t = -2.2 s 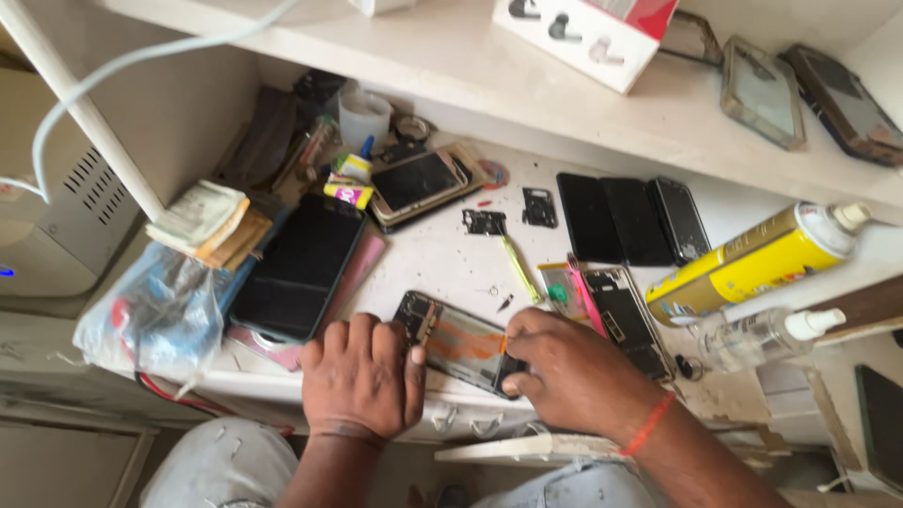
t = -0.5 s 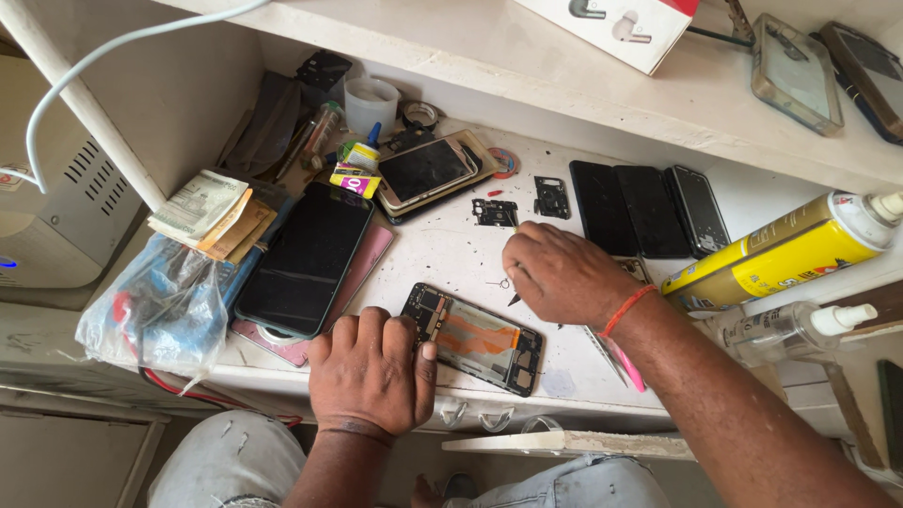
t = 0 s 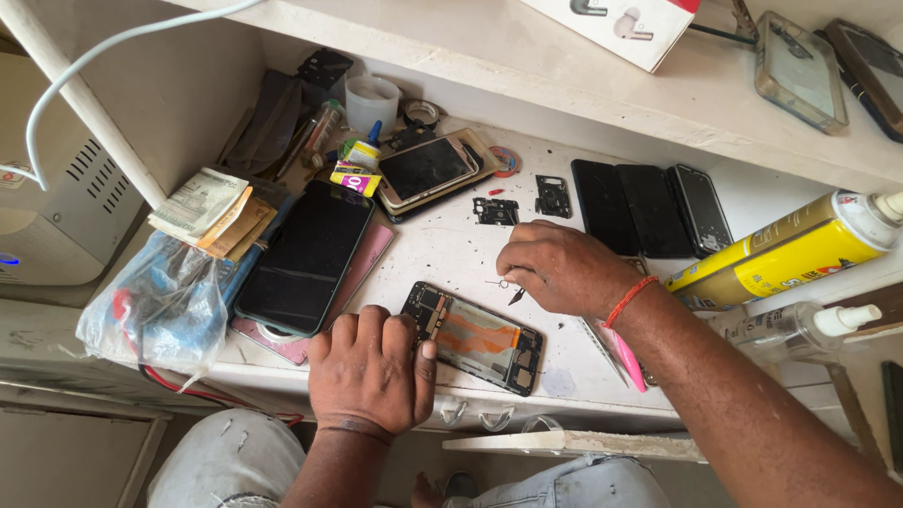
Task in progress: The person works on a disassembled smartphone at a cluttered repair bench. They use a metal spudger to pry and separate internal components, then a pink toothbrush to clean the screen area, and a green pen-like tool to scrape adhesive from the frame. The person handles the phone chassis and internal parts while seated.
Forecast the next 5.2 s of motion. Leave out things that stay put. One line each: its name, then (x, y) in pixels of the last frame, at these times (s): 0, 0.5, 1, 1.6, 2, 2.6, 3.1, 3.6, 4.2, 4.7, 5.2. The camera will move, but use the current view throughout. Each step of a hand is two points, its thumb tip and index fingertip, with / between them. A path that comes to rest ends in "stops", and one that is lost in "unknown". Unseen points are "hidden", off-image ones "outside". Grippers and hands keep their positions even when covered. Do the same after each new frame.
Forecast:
open phone chassis with orange flex cable: (473, 337) (473, 337) (473, 337) (473, 337) (473, 337) (473, 337) (473, 337) (504, 361) (500, 361) (503, 363) (507, 363)
left hand: (428, 345)/(405, 330) (428, 345)/(404, 329) (429, 343)/(406, 330) (428, 345)/(405, 329) (427, 345)/(404, 329) (428, 343)/(409, 328) (475, 374)/(501, 340) (462, 390)/(500, 355) stops
right hand: (509, 276)/(507, 275) (511, 271)/(520, 273) (546, 347)/(547, 338) (529, 353)/(533, 347) (529, 352)/(532, 349) (541, 349)/(535, 339) (529, 349)/(529, 342) (527, 347)/(527, 342) stops

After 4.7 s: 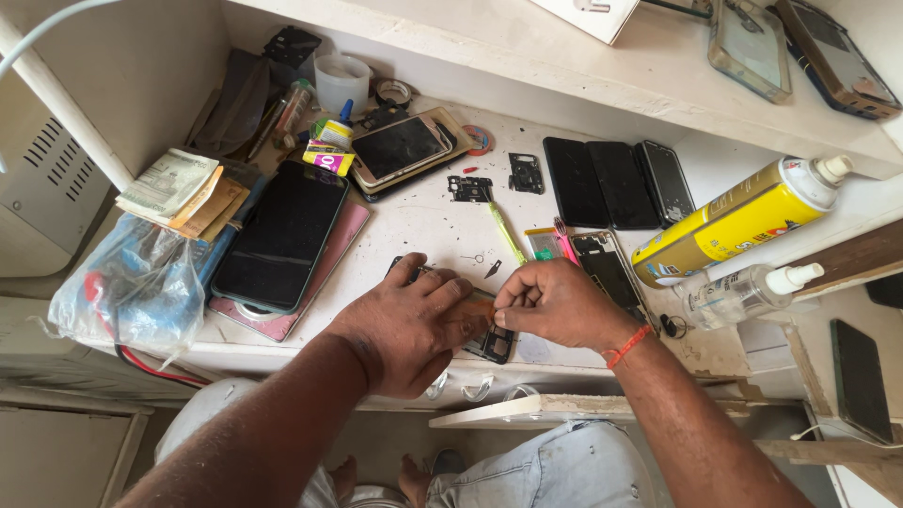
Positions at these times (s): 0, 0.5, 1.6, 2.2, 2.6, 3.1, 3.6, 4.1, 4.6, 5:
green pen-like screwdriver: (506, 233) (506, 233) (584, 237) (583, 225) (559, 277) (556, 286) (548, 284) (549, 286) (539, 286) (532, 283)
right hand: (498, 320)/(499, 311) (501, 317)/(500, 310) (571, 239)/(572, 232) (554, 241)/(557, 233) (542, 289)/(610, 234) (544, 295)/(602, 246) (534, 296)/(587, 246) (535, 296)/(588, 247) (523, 302)/(564, 247) (516, 299)/(550, 241)

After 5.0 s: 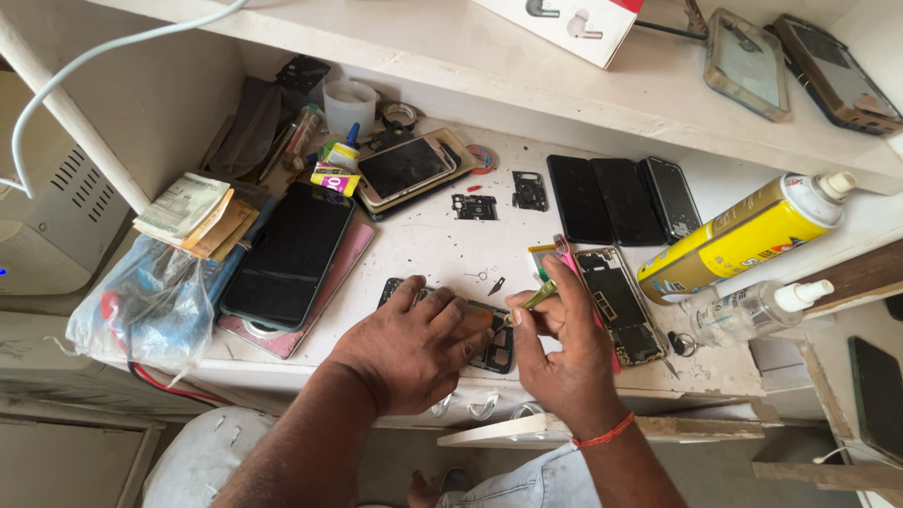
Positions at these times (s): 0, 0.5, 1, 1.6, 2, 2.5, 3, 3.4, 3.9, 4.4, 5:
green pen-like screwdriver: (533, 299) (540, 293) (536, 299) (528, 300) (524, 302) (537, 303) (526, 301) (519, 303) (553, 290) (540, 259) (492, 274)
right hand: (518, 315)/(550, 258) (519, 310)/(553, 255) (517, 309)/(539, 267) (505, 305)/(519, 272) (500, 301)/(516, 280) (509, 320)/(533, 267) (505, 315)/(510, 261) (506, 311)/(505, 267) (531, 299)/(566, 238) (522, 257)/(518, 248) (478, 283)/(482, 283)

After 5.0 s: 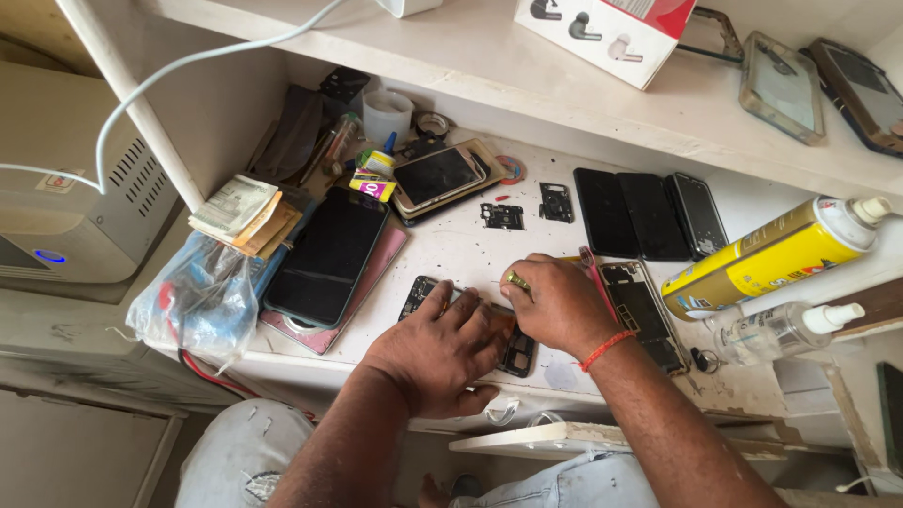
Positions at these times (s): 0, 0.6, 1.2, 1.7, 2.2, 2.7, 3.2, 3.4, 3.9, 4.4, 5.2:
green pen-like screwdriver: (518, 282) (580, 331) (565, 337) (561, 338) (568, 338) (564, 338) (570, 333) (574, 319) (573, 310) (619, 330) (591, 310)
right hand: (504, 290)/(508, 290) (556, 337)/(553, 339) (540, 337)/(541, 336) (533, 337)/(535, 331) (537, 337)/(536, 330) (533, 337)/(533, 331) (534, 337)/(538, 329) (533, 336)/(540, 327) (539, 338)/(543, 325) (651, 314)/(612, 315) (551, 326)/(630, 278)

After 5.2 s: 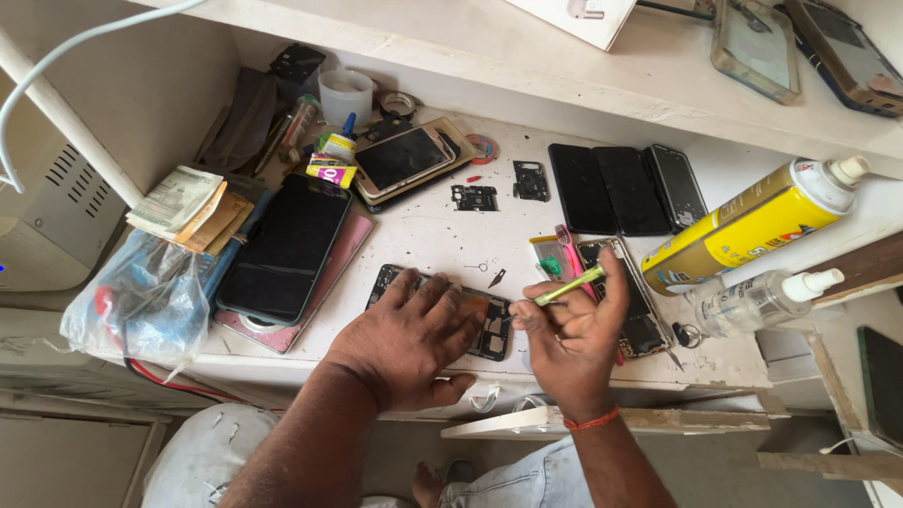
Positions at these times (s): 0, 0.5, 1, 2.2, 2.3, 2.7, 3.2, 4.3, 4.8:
green pen-like screwdriver: (566, 288) (564, 289) (546, 292) (541, 291) (539, 290) (537, 293) (571, 274) (499, 274) (516, 290)
right hand: (526, 306)/(604, 252) (523, 306)/(596, 255) (512, 307)/(564, 256) (531, 299)/(547, 282) (513, 297)/(519, 248) (531, 301)/(524, 269) (557, 273)/(581, 229) (500, 275)/(500, 272) (513, 298)/(511, 291)

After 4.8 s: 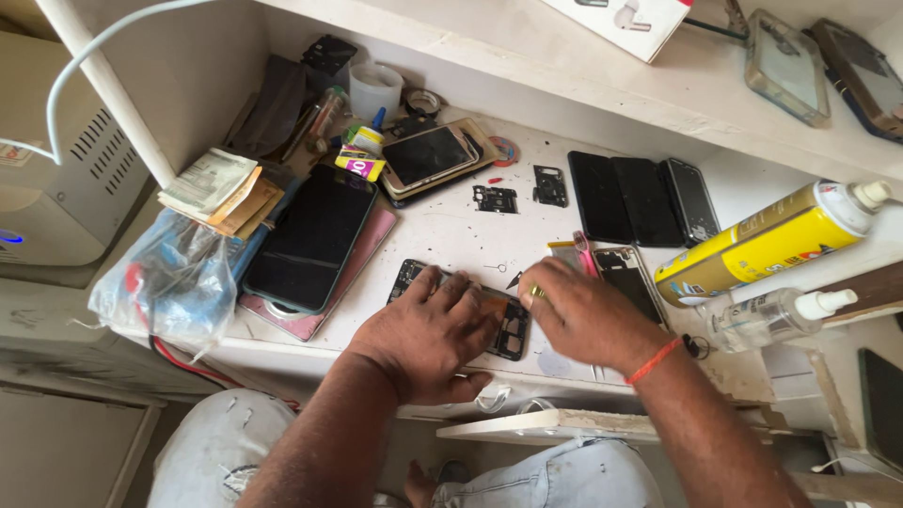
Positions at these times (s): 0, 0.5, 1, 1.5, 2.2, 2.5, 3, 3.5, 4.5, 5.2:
green pen-like screwdriver: (535, 292) (534, 303) (545, 299) (594, 280) (588, 296) (582, 299) (582, 298) (569, 292) (563, 281) (572, 282)
right hand: (531, 300)/(530, 293) (530, 315)/(527, 304) (527, 305)/(525, 299) (605, 261)/(603, 262) (557, 295)/(631, 261) (551, 296)/(613, 262) (553, 296)/(611, 262) (542, 295)/(592, 252) (540, 292)/(572, 240) (555, 288)/(588, 237)

